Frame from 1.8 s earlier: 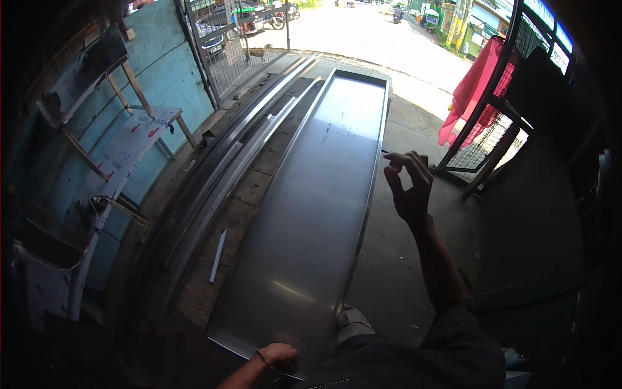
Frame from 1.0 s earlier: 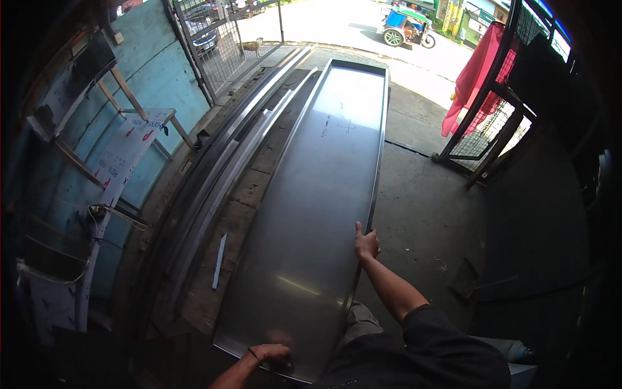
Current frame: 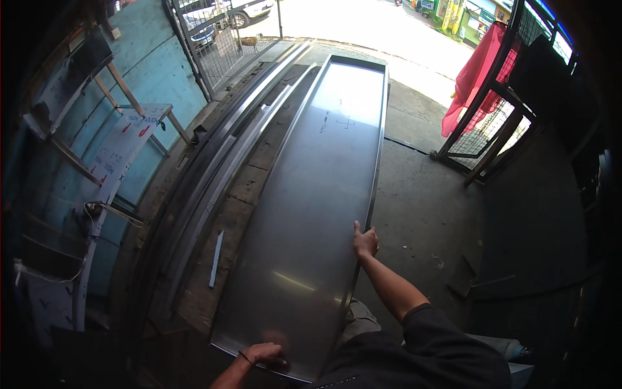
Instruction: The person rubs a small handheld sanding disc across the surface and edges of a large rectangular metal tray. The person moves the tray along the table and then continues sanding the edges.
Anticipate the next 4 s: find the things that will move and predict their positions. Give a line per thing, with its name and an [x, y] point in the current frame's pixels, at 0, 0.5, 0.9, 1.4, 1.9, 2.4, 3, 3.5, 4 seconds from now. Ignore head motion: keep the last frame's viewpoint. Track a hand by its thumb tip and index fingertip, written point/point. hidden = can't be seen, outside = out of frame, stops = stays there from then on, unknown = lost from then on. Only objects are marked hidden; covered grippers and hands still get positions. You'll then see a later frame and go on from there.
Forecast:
small round brown sanding disc: [276, 364] [272, 363] [277, 365] [275, 364] [278, 364] [300, 372] [290, 369] [299, 372] [242, 350]
left hand: [287, 364]/[286, 362] [283, 364]/[281, 362] [284, 365]/[283, 362] [284, 365]/[281, 362] [284, 365]/[280, 359] [305, 374]/[302, 371] [295, 369]/[295, 367] [305, 372]/[302, 369] [248, 353]/[243, 346]

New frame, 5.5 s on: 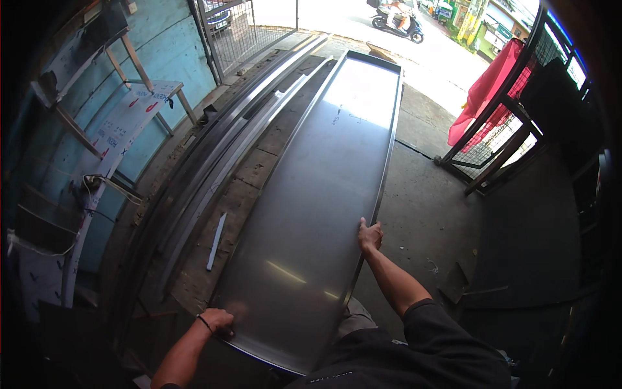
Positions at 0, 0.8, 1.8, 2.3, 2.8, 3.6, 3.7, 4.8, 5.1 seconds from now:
small round brown sanding disc: [224, 332] [256, 340] [255, 338] [248, 332] [229, 318] [232, 320] [226, 318] [232, 321] [235, 325]
large rectangular steel tray: [322, 182] [334, 213] [311, 211] stops
left hand: [233, 335]/[229, 328] [261, 345]/[258, 340] [258, 342]/[257, 338] [235, 351]/[224, 350] [257, 381]/outside stops
right hand: [363, 218]/[375, 224] [372, 214]/[384, 221] [274, 321]/[274, 313] [251, 331]/[251, 329] [224, 314]/[227, 314] [224, 314]/[226, 316] [219, 314]/[220, 317] [229, 315]/[228, 316] [233, 321]/[234, 322]

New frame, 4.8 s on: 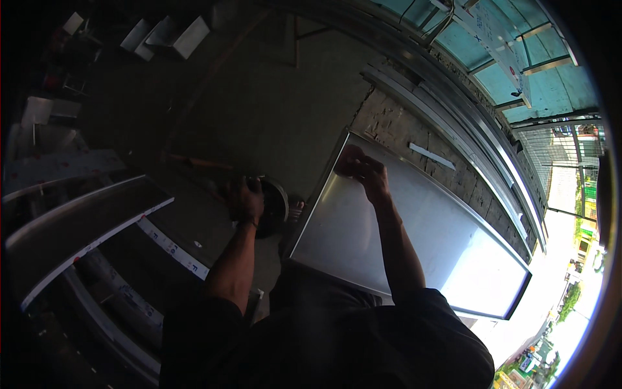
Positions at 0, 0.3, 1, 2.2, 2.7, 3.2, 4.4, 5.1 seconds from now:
small round brown sanding disc: [348, 161] [344, 165] [339, 184] [345, 209] [346, 211] [341, 216] [330, 201] [345, 165]
right hand: [358, 160]/[352, 157] [352, 165]/[346, 163] [346, 184]/[342, 183] [353, 206]/[349, 206] [353, 213]/[353, 210] [349, 215]/[348, 216] [334, 197]/[331, 198] [350, 158]/[345, 157]

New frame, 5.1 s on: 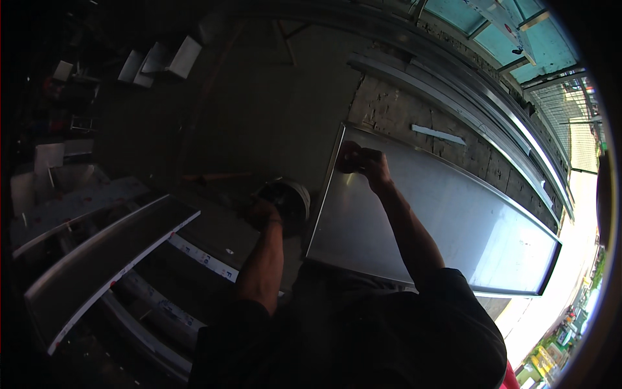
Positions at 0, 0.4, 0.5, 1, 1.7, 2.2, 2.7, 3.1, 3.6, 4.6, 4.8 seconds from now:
small round brown sanding disc: [349, 158] [345, 143] [342, 168] [338, 200] [344, 199] [341, 208] [333, 231] [319, 241] [321, 243] [351, 152] [348, 162]
left hand: [250, 195]/[233, 209] [250, 195]/[231, 205] [253, 194]/[232, 202] [253, 192]/[242, 208] [257, 193]/[251, 206] [257, 190]/[252, 207] [258, 192]/[251, 210] [250, 194]/[242, 211] stops
right hand: [353, 150]/[348, 150] [350, 145]/[345, 145] [347, 164]/[345, 166] [345, 195]/[341, 197] [346, 197]/[345, 200] [345, 205]/[344, 208] [336, 225]/[335, 226] [323, 236]/[321, 235] [324, 237]/[323, 238] [356, 149]/[352, 152] [356, 156]/[352, 158]

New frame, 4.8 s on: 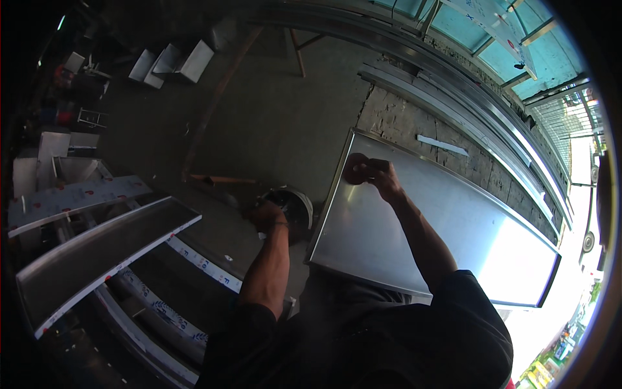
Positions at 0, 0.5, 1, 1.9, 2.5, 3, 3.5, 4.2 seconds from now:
small round brown sanding disc: [356, 169] [359, 153] [357, 160] [335, 220] [339, 218] [328, 246] [331, 235] [361, 160]
right hand: [364, 163]/[360, 165] [360, 154]/[357, 154] [363, 152]/[359, 153] [341, 214]/[338, 216] [347, 212]/[342, 212] [336, 240]/[333, 240] [337, 232]/[332, 231] [366, 157]/[361, 158]

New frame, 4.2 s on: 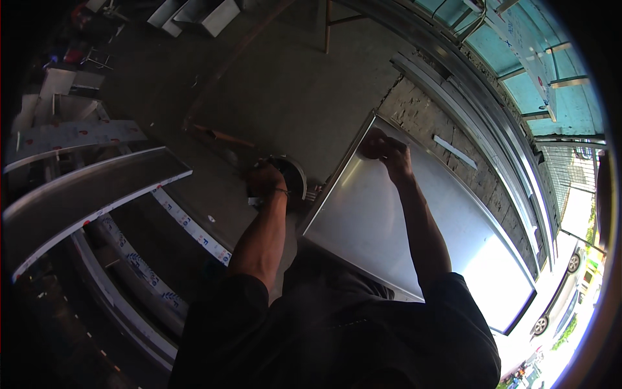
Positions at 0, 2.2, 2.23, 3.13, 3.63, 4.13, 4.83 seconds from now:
small round brown sanding disc: [372, 145] [362, 125] [360, 128] [374, 231] [390, 269] [394, 267] [394, 265]
left hand: [259, 159]/[244, 174] [249, 156]/[241, 163] [249, 157]/[242, 163] [272, 148]/[256, 135] [319, 168]/[344, 159] [334, 147]/[351, 143] [341, 148]/[353, 139]
right hand: [378, 143]/[373, 143] [362, 131]/[361, 131] [359, 135]/[358, 135] [373, 238]/[376, 238] [389, 273]/[397, 271] stops

